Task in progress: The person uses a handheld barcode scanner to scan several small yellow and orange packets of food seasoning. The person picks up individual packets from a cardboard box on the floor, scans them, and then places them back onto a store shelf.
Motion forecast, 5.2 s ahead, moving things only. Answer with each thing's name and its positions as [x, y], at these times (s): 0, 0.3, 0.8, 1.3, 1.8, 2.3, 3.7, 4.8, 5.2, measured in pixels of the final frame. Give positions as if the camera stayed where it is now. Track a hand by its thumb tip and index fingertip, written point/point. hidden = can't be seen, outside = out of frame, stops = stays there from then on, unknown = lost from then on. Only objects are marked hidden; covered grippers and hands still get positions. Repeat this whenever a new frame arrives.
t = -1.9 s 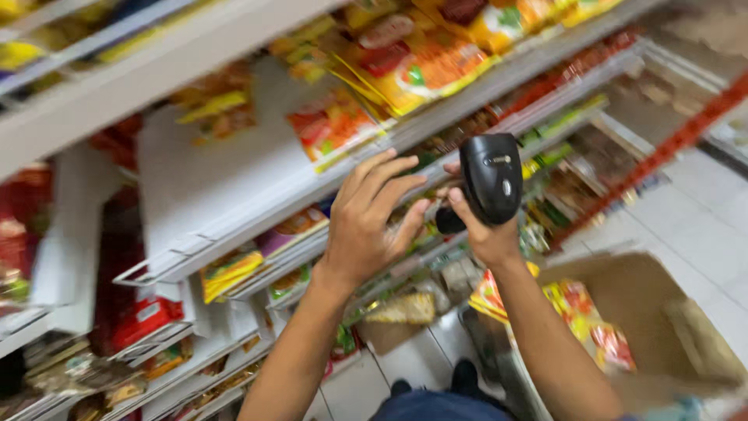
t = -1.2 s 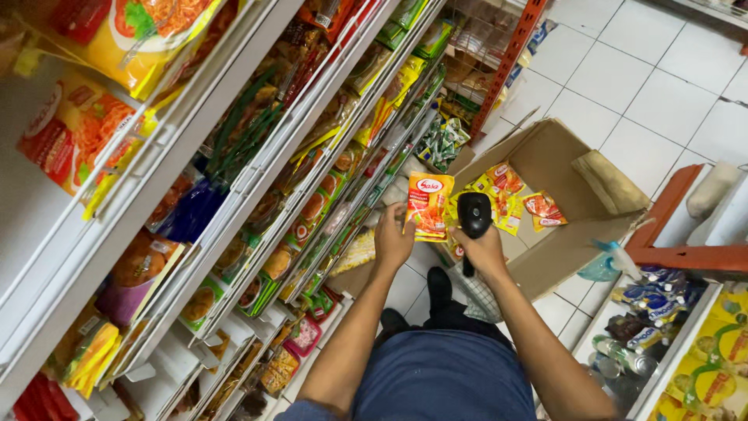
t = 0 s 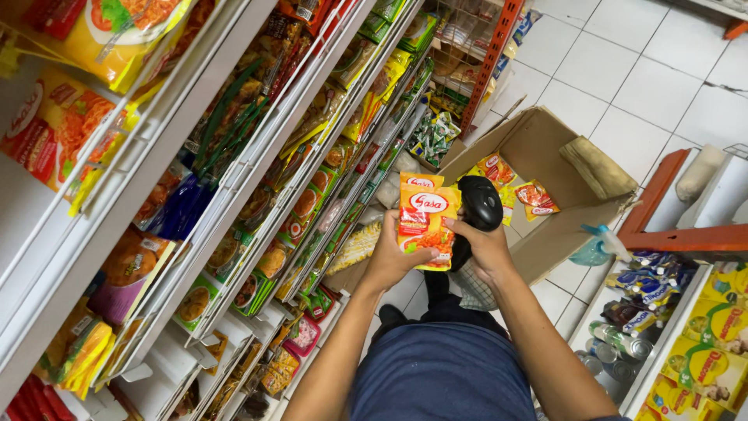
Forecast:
black handheld barcode scanner: [479, 206] [491, 207] [461, 233] [433, 250] [470, 234] [480, 229] [473, 271] [452, 248] [423, 271]
yellow-orange Sasa seasoning packet: [428, 228] [428, 243] [410, 242] [403, 232] [413, 239] [418, 231] [406, 253] [408, 243] [385, 251]
white checkered cloth: [473, 288] [473, 288] [473, 288] [473, 288] [473, 288] [473, 288] [460, 295] [431, 280] [404, 300]
left hand: [435, 251]/[414, 218] [422, 251]/[417, 224] [400, 240]/[403, 227] [409, 245]/[415, 230] [418, 266]/[416, 233] [414, 256]/[411, 225] [403, 258]/[400, 239] [398, 260]/[411, 245] [377, 268]/[392, 253]
right hand: [450, 223]/[461, 209] [460, 220]/[472, 204] [433, 260]/[444, 235] [411, 273]/[421, 252] [441, 259]/[450, 244] [451, 250]/[458, 235] [480, 296]/[484, 272] [429, 274]/[437, 259] [406, 294]/[416, 278]

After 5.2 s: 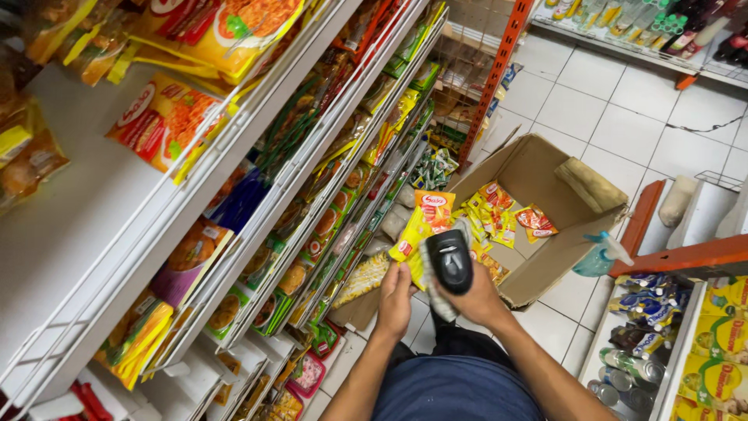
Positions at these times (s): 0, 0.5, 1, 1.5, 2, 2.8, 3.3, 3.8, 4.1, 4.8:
black handheld barcode scanner: [450, 261] [440, 278] [448, 303] [522, 246] [492, 239] [459, 193] [349, 115] [310, 63] [285, 92] [317, 76]
yellow-orange Sasa seasoning packet: [411, 246] [402, 300] [396, 296] [413, 288] [419, 275] [395, 216] [249, 152] [190, 106] [184, 115] [188, 109]
white checkered cloth: [435, 287] [418, 322] [428, 334] [476, 285] [471, 257] [490, 287] hidden hidden hidden hidden
left hand: [405, 262]/[416, 250] [379, 270]/[399, 262] [387, 290]/[399, 279] [401, 278]/[413, 269] [406, 279]/[402, 270] [388, 259]/[370, 239] [225, 218]/[202, 212] [191, 186]/[175, 169] [220, 174]/[210, 175] [239, 157]/[193, 117]
right hand: [435, 282]/[442, 268] [424, 314]/[423, 273] [429, 325]/[433, 303] [505, 262]/[516, 246] [487, 255]/[489, 236] [446, 232]/[423, 192] [317, 166]/[320, 127] [262, 116]/[265, 79] [261, 141]/[270, 120] [283, 117]/[280, 80]

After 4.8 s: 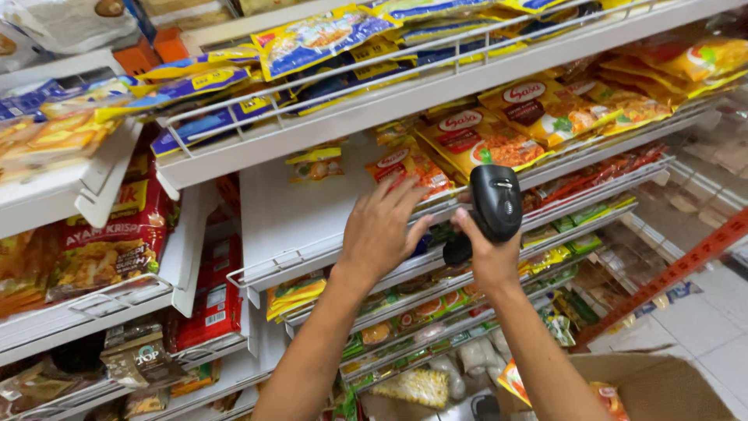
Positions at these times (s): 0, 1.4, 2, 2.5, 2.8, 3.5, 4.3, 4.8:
black handheld barcode scanner: [494, 205] outside outside outside outside outside outside outside
yellow-orange Sasa seasoning packet: [513, 382] [504, 386] [524, 403] outside outside outside outside outside
left hand: [429, 220]/[422, 190] [491, 394]/[497, 387] [528, 420]/[525, 406] outside outside outside outside outside
right hand: [461, 215]/[471, 196] outside outside outside outside outside outside outside

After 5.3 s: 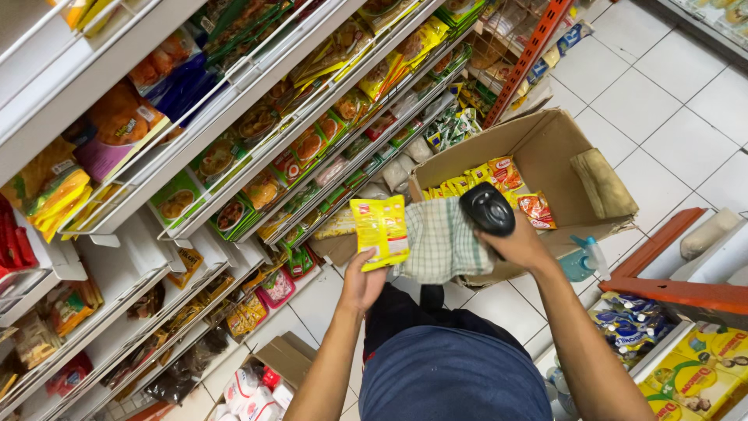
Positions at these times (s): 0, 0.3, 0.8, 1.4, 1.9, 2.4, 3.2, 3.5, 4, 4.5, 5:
black handheld barcode scanner: [487, 210] [458, 214] [469, 219] [457, 231] [428, 256] [405, 174] outside outside outside [512, 179] [525, 275]
yellow-orange Sasa seasoning packet: [380, 232] [373, 237] [395, 222] [383, 189] [376, 186] [343, 166] [113, 10] outside outside stops
white checkered cloth: [442, 241] [431, 228] [422, 242] stops
left hand: [373, 251]/[382, 233] [371, 254]/[375, 243] [395, 244]/[393, 221] [376, 211]/[389, 195] [370, 211]/[380, 192] [332, 232]/[312, 190] [133, 128]/[62, 97] [36, 36]/[12, 22] [35, 19]/outside [440, 183]/[448, 157] [488, 249]/[488, 241]
right hand: [479, 237]/[479, 219] [450, 233]/[456, 219] [446, 238]/[451, 225] [438, 255]/[448, 248] [415, 277]/[423, 252] [369, 215]/[364, 174] [191, 22]/outside outside outside [476, 187]/[484, 172] [511, 274]/[506, 274]

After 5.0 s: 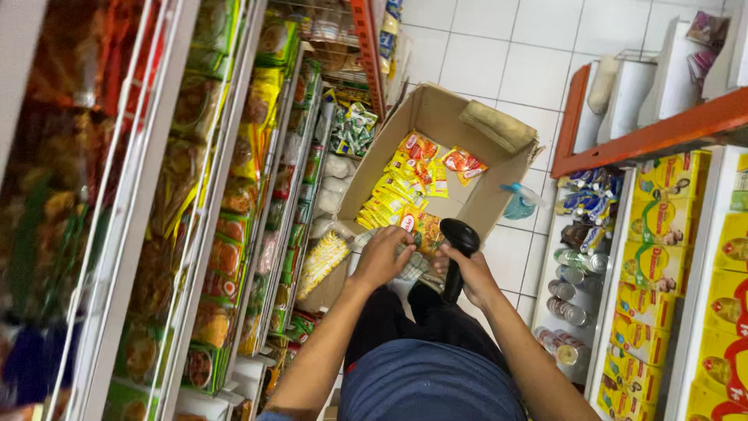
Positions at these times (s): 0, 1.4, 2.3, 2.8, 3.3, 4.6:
black handheld barcode scanner: [458, 240] [445, 202] [499, 200] [480, 232] [442, 260] [385, 277]
yellow-orange Sasa seasoning packet: hidden [402, 155] [431, 221] [420, 269] [389, 300] [356, 327]
white checkered cloth: [411, 269] [411, 269] [411, 269] hidden hidden [368, 274]
left hand: [412, 249]/[408, 242] [407, 170]/[414, 167] [395, 217]/[402, 190] [412, 256]/[412, 247] [377, 288]/[380, 277] [347, 322]/[352, 311]
right hand: [446, 249]/[444, 247] [428, 202]/[426, 205] [459, 215]/[475, 199] [443, 254]/[454, 236] [409, 283]/[416, 267] [376, 302]/[387, 280]

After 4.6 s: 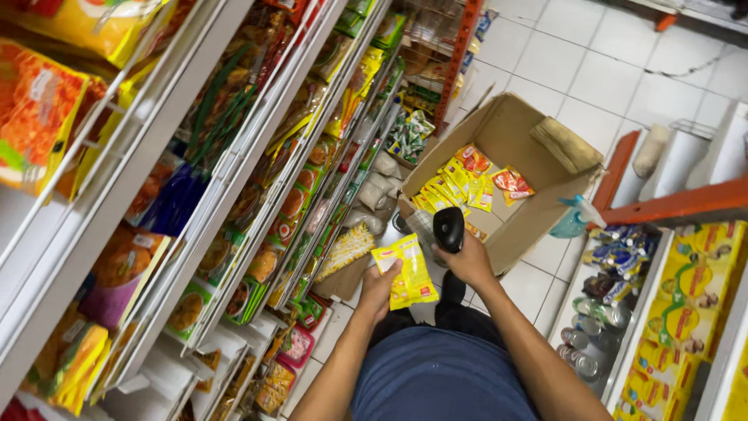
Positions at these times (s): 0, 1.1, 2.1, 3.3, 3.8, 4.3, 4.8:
black handheld barcode scanner: [449, 229] [455, 219] [489, 214] [439, 192] [468, 205] [497, 203] [470, 238]
yellow-orange Sasa seasoning packet: [404, 271] [419, 204] [425, 256] [388, 271] [420, 247] [447, 227] [428, 222]
white checkered cloth: [424, 232] [442, 212] [466, 252] [420, 219] [421, 199] stops
left hand: [400, 262]/[404, 257] [420, 209]/[432, 195] [403, 230]/[419, 232] [367, 256]/[370, 252] [410, 229]/[406, 219] [442, 215]/[443, 216] [432, 208]/[435, 209]
right hand: [434, 249]/[448, 234] [435, 242]/[446, 227] [468, 236]/[464, 217] [442, 212]/[445, 195] [450, 227]/[448, 217] [471, 223]/[480, 211] [460, 263]/[468, 251]

